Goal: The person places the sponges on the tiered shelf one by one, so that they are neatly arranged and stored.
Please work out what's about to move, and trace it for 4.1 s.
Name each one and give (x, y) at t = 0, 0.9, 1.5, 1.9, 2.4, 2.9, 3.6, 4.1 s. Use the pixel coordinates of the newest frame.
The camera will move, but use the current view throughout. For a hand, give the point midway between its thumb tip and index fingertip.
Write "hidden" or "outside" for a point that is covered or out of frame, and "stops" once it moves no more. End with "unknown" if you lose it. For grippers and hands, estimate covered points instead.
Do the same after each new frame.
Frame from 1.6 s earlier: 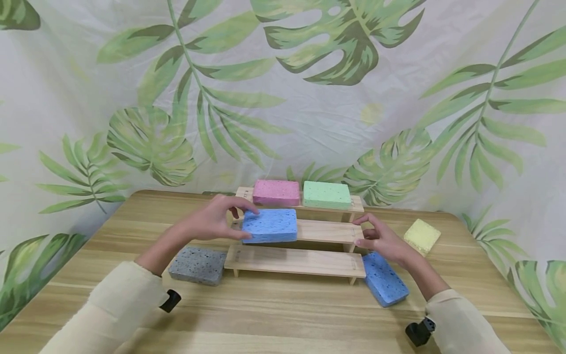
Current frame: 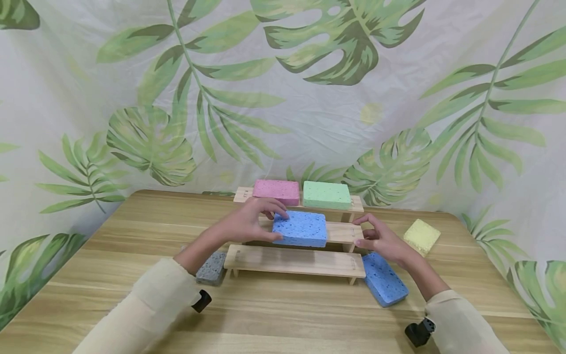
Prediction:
blue sponge: (300, 229) (317, 231) (324, 231) (324, 231) (325, 231) (328, 227) stops
left hand: (276, 228) (293, 231) (300, 232) (296, 232) (295, 232) (299, 227) stops

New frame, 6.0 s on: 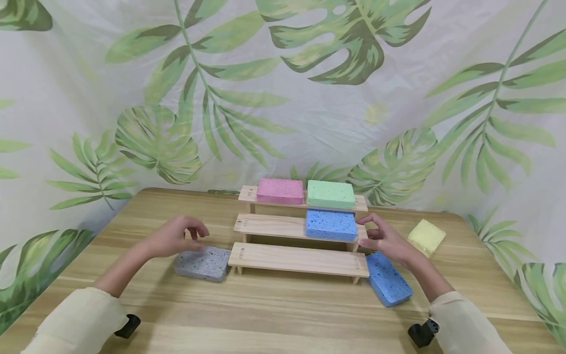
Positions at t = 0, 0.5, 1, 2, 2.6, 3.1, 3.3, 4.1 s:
gray sponge: (203, 264) (201, 260) (200, 248) (200, 245) (202, 240) (204, 234) (205, 228) (207, 214)
left hand: (200, 242) (189, 250) (184, 240) (184, 251) (184, 241) (183, 235) (184, 230) (183, 217)

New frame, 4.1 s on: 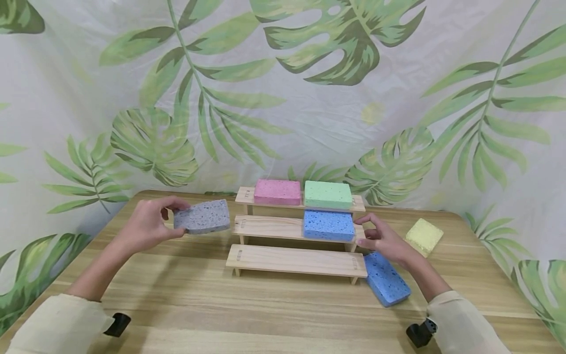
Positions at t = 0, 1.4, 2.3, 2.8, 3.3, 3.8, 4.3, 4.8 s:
gray sponge: (202, 217) (240, 225) (272, 228) (273, 226) stops
left hand: (180, 220) (216, 227) (249, 228) (249, 228) (249, 229) (249, 227) stops

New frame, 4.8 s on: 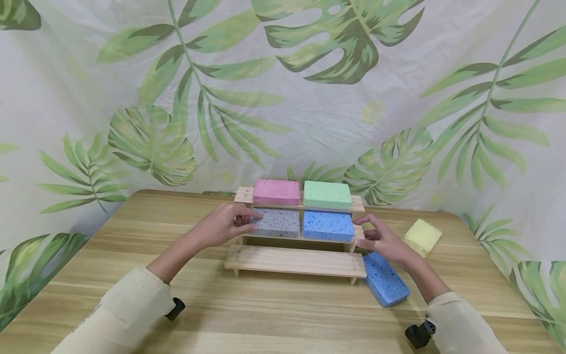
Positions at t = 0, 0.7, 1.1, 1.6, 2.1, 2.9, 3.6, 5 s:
blue sponge: (386, 279) (386, 279) (386, 279) (386, 279) (386, 279) (386, 278) (384, 263) (397, 260)
left hand: (250, 223) (232, 223) stops
right hand: (343, 231) (342, 231) (342, 231) (343, 231) (357, 232) (368, 264) (374, 262) (395, 261)

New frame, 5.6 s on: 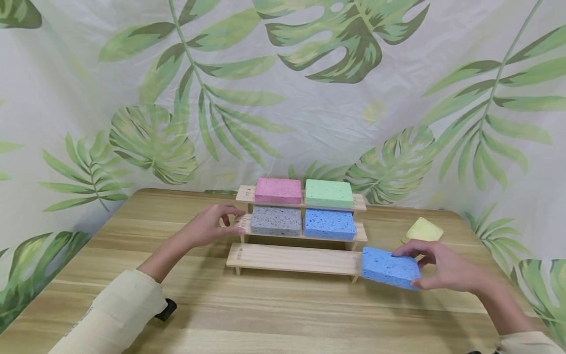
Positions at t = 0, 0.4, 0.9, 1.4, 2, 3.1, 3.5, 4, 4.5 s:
blue sponge: (391, 268) (370, 270) (355, 270) (341, 268) (327, 267) (308, 268) (301, 266) (288, 264) (278, 263)
right hand: (390, 269) (370, 270) (357, 271) (346, 273) (333, 272) (314, 272) (307, 271) (294, 269) (283, 268)

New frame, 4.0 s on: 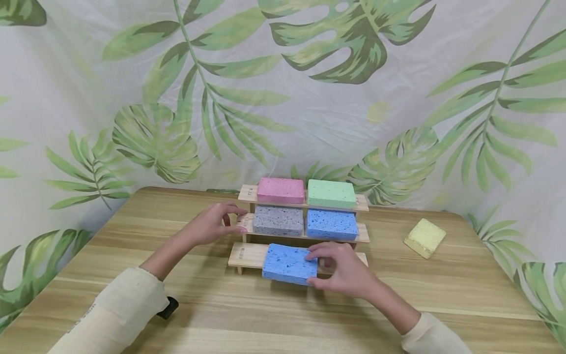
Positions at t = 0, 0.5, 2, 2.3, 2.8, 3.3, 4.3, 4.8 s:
blue sponge: (290, 265) (280, 263) (275, 255) stops
right hand: (296, 269) (285, 268) (280, 259) (280, 258) (280, 255) (281, 256) (343, 250) (373, 241)

